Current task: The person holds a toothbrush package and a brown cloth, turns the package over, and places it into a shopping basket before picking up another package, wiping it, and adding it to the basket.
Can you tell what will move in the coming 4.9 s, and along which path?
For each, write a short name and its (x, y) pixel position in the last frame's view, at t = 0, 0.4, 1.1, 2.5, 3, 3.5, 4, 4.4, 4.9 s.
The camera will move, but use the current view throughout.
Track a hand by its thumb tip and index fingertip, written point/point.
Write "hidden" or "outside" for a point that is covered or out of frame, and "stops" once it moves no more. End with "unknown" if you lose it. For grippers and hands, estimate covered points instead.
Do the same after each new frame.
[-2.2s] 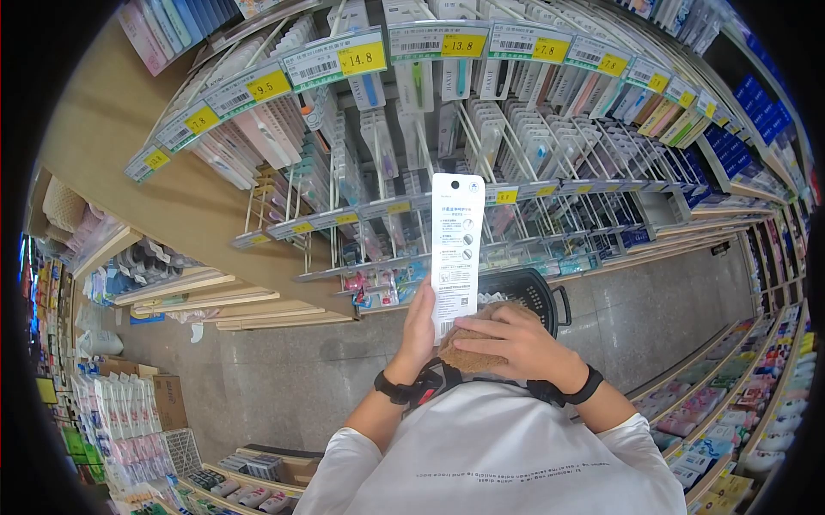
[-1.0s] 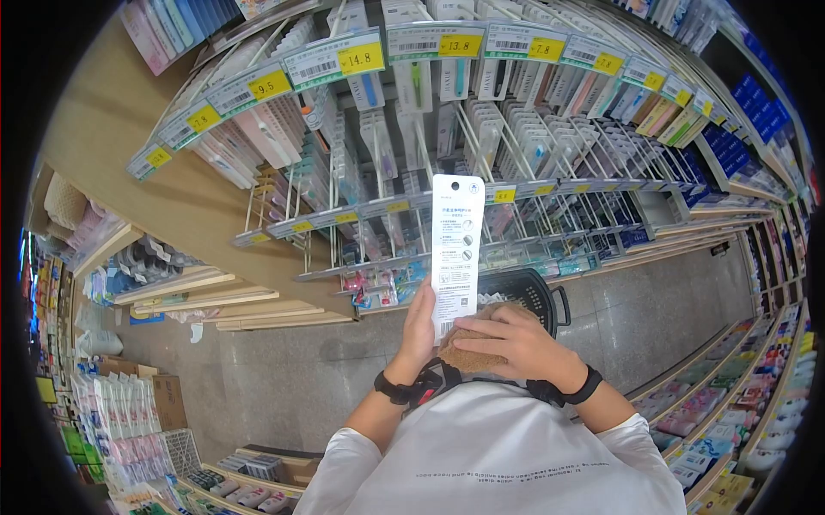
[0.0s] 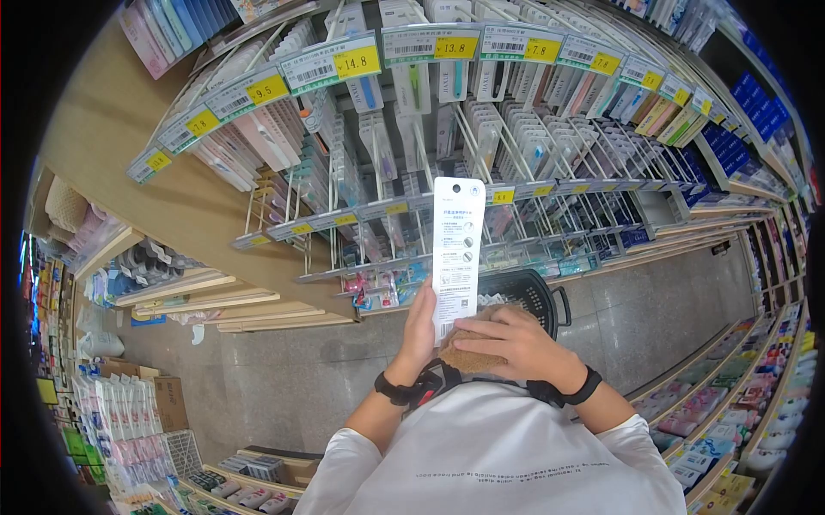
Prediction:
black toothbrush twin pack: (456, 260) (456, 260) (454, 262) (502, 263) (468, 250) (422, 255) (419, 275) (412, 279) (451, 270)
brown cloth: (487, 341) (485, 340) (484, 342) (503, 309) (479, 326) (486, 331) (494, 311) (495, 309) (468, 307)
right hand: (486, 366)/(460, 344) (486, 363)/(461, 343) (485, 363)/(458, 344) (505, 317)/(493, 299) (480, 344)/(462, 332) (502, 342)/(484, 320) (504, 319)/(504, 285) (505, 316)/(509, 281) (463, 312)/(465, 282)

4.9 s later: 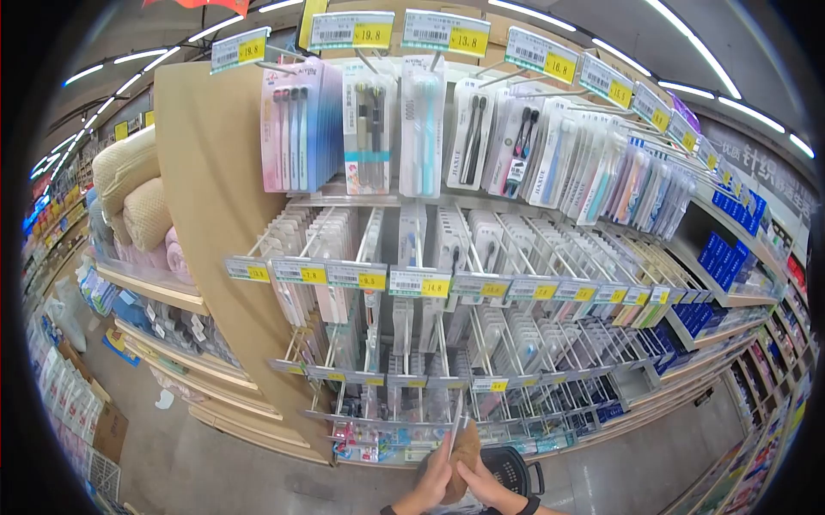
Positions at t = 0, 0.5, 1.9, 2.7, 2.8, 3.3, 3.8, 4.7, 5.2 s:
black toothbrush twin pack: (454, 433) (456, 461) (543, 503) (403, 430) (395, 429) (405, 452) (406, 473) (457, 451) (558, 460)
brown cloth: (465, 458) (483, 468) (577, 465) (572, 341) (538, 343) (537, 357) (552, 358) stops
left hand: (452, 465)/(448, 437) (450, 476)/(452, 472) outside (415, 471)/(381, 443) (415, 471)/(385, 441) (433, 497)/(391, 451) (396, 505)/(422, 465) (479, 488)/(444, 457) unknown
right hand: (458, 464)/(461, 443) (474, 466)/(476, 445) (572, 465)/(573, 449) (567, 349)/(566, 331) (543, 355)/(543, 334) (529, 371)/(533, 341) (506, 436)/(500, 408) (474, 503)/(467, 490) unknown

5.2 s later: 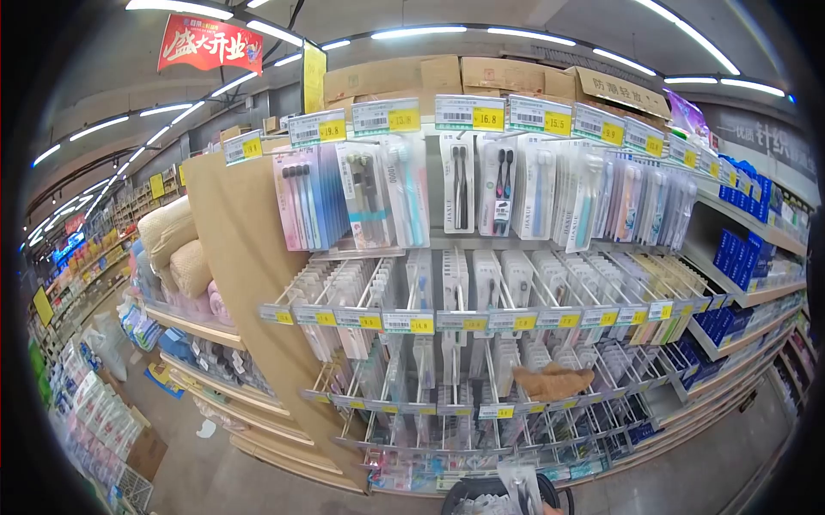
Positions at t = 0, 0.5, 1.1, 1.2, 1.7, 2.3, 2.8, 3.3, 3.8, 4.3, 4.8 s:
black toothbrush twin pack: (547, 479) (639, 472) (469, 263) (464, 262) (471, 220) (467, 203) (457, 185) (458, 180) (458, 180) (459, 183) (462, 190)

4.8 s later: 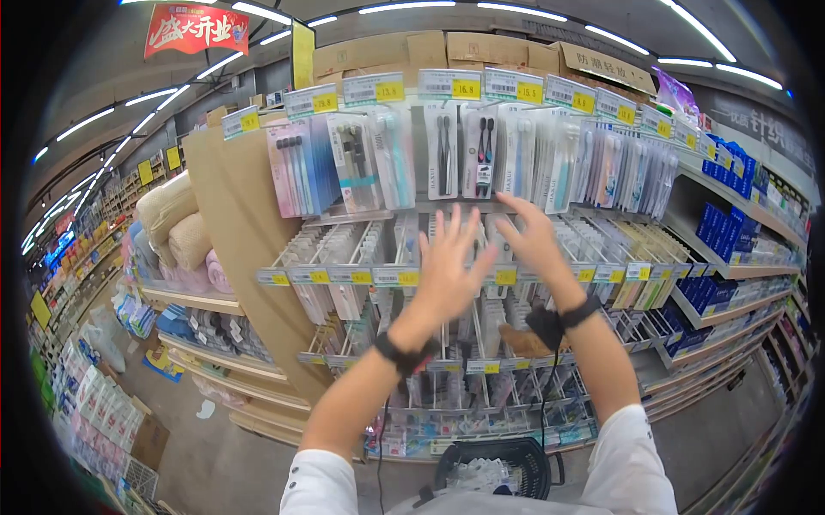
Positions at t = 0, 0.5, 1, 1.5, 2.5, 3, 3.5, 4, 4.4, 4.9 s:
left hand: (494, 253)/(474, 213) (458, 478)/(461, 451) (413, 513)/(408, 511) (461, 496)/(461, 494) outside (467, 500)/(464, 498) (479, 514)/(475, 514) (473, 496)/(474, 494) (485, 493)/(488, 492) (482, 493)/(486, 490)
right hand: (500, 224)/(501, 195) (582, 451)/(582, 437) (574, 482)/(573, 475) (587, 501)/(590, 498) outside outside outside outside stops

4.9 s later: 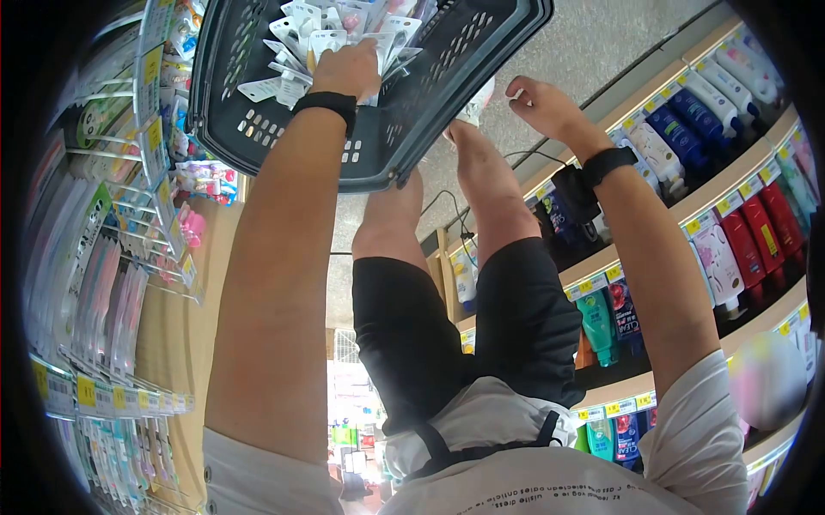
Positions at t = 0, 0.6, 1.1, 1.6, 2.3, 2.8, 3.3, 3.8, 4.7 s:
blue toothbrush single pack: (378, 54) (363, 71) (360, 148) (350, 208) (289, 308) (332, 334) (231, 436) outside outside
left hand: (367, 74)/(367, 52) (385, 129)/(367, 114) (378, 184)/(355, 165) (351, 257)/(338, 238) (310, 343)/(293, 328) (341, 354)/(327, 341) (253, 443)/(243, 442) outside outside
right hand: (512, 102)/(511, 93) (493, 110)/(493, 99) (505, 150)/(502, 134) (568, 187)/(565, 160) (702, 201)/(697, 180) (709, 236)/(702, 222) (719, 221)/(712, 199) (713, 226)/(707, 200) outside

